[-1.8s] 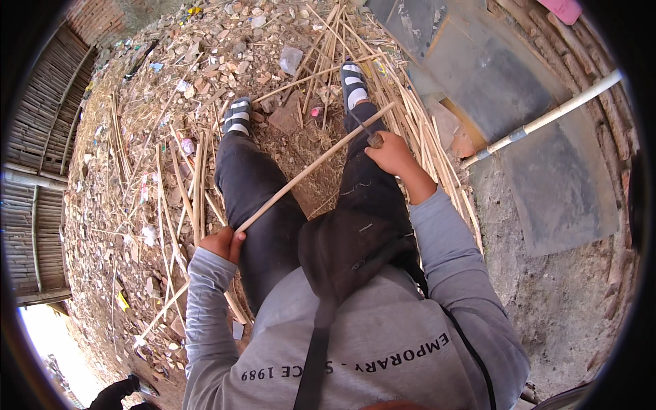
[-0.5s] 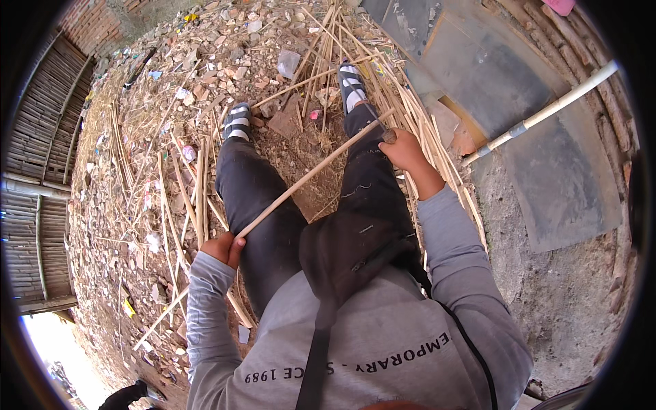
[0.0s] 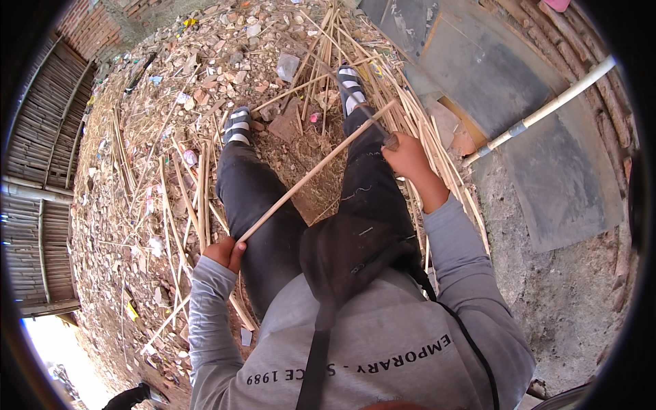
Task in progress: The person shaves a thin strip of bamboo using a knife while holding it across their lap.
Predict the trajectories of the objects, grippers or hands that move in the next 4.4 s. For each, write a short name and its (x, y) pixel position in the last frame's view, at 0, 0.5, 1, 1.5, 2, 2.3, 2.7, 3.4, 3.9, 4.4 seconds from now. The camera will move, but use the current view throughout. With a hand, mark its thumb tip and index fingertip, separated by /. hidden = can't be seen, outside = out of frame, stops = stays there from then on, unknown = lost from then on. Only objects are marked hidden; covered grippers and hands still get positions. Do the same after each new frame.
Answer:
thin bamboo strip: (271, 211) (270, 215) (272, 209) (267, 213) (268, 215) (266, 215) (258, 221) (266, 215) (265, 214) (264, 220)
long knife with wooden handle: (358, 104) (392, 116) (408, 146) (357, 124) (336, 138) (344, 124) (380, 121) (371, 140) (311, 151) (302, 155)
right hand: (383, 150)/(386, 144) (393, 143)/(404, 134) (406, 177)/(416, 172) (388, 165)/(394, 159) (376, 169)/(380, 162) (379, 158)/(383, 154) (393, 157)/(400, 152) (388, 184)/(397, 180) (354, 180)/(359, 173) (354, 169)/(360, 164)

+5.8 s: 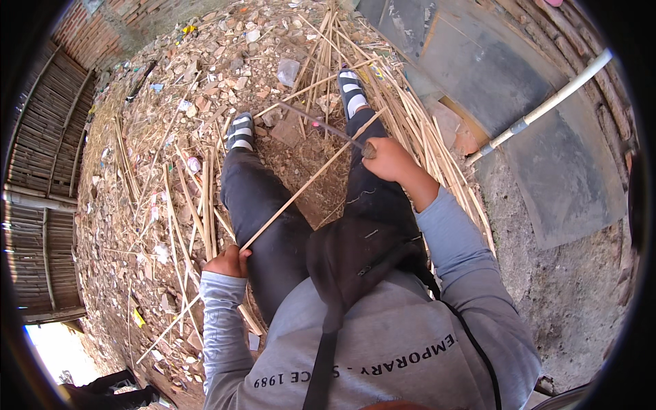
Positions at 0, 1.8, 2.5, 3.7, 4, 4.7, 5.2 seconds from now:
long knife with wooden handle: (329, 127) (338, 129) (332, 137) (325, 146) (341, 118) (370, 125) (371, 120)
right hand: (365, 162)/(367, 157) (374, 162)/(376, 158) (380, 162)/(380, 157) (375, 168)/(380, 162) (380, 157)/(383, 151) (400, 161)/(401, 158) (402, 154)/(403, 148)

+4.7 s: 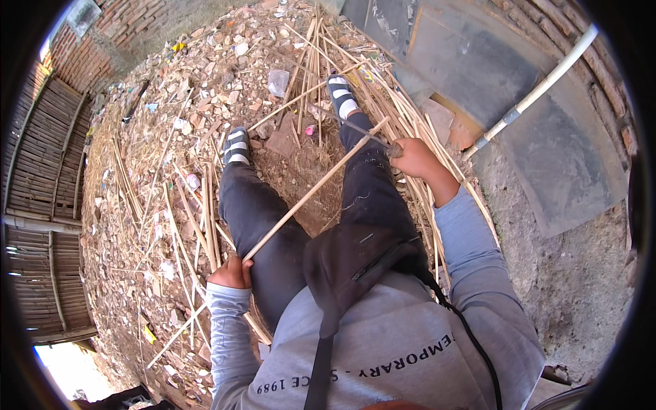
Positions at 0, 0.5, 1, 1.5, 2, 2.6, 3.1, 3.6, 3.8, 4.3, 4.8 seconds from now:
long knife with wooden handle: (359, 129) (360, 124) (347, 132) (347, 153) (357, 140) (354, 137) (325, 173) (312, 168) (298, 172) (292, 180) (310, 140)
right hand: (393, 162)/(393, 159) (394, 156)/(395, 149) (388, 165)/(388, 157) (393, 174)/(395, 167) (392, 173)/(393, 167) (387, 174)/(391, 169) (375, 191)/(378, 186) (361, 192)/(362, 185) (351, 190)/(351, 181) (343, 193)/(346, 185) (348, 167)/(351, 162)

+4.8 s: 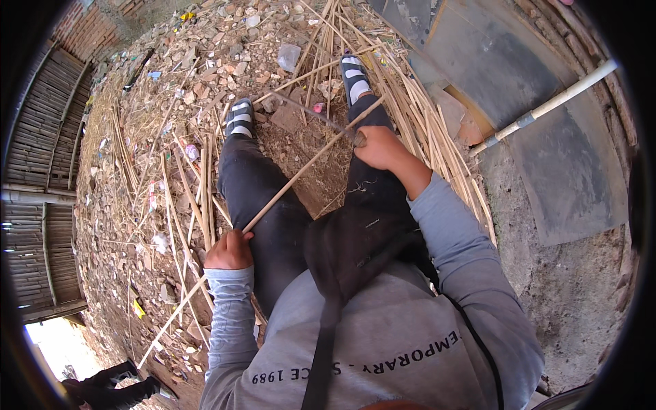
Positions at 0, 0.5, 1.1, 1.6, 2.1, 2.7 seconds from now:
thin bamboo strip: (263, 210) (265, 214) (262, 214) (262, 212) (265, 209) (302, 153)
long knife with wooden handle: (321, 118) (296, 153) (308, 137) (324, 138) (408, 125) (419, 201)
left hand: (248, 232)/(239, 240) (250, 232)/(240, 239) (244, 234)/(236, 241) (241, 231)/(234, 237) (240, 228)/(231, 232) (271, 165)/(260, 164)
right hand: (358, 149)/(360, 145) (350, 168)/(352, 162) (354, 165)/(357, 159) (375, 163)/(376, 160) (413, 154)/(416, 150) (431, 223)/(441, 217)

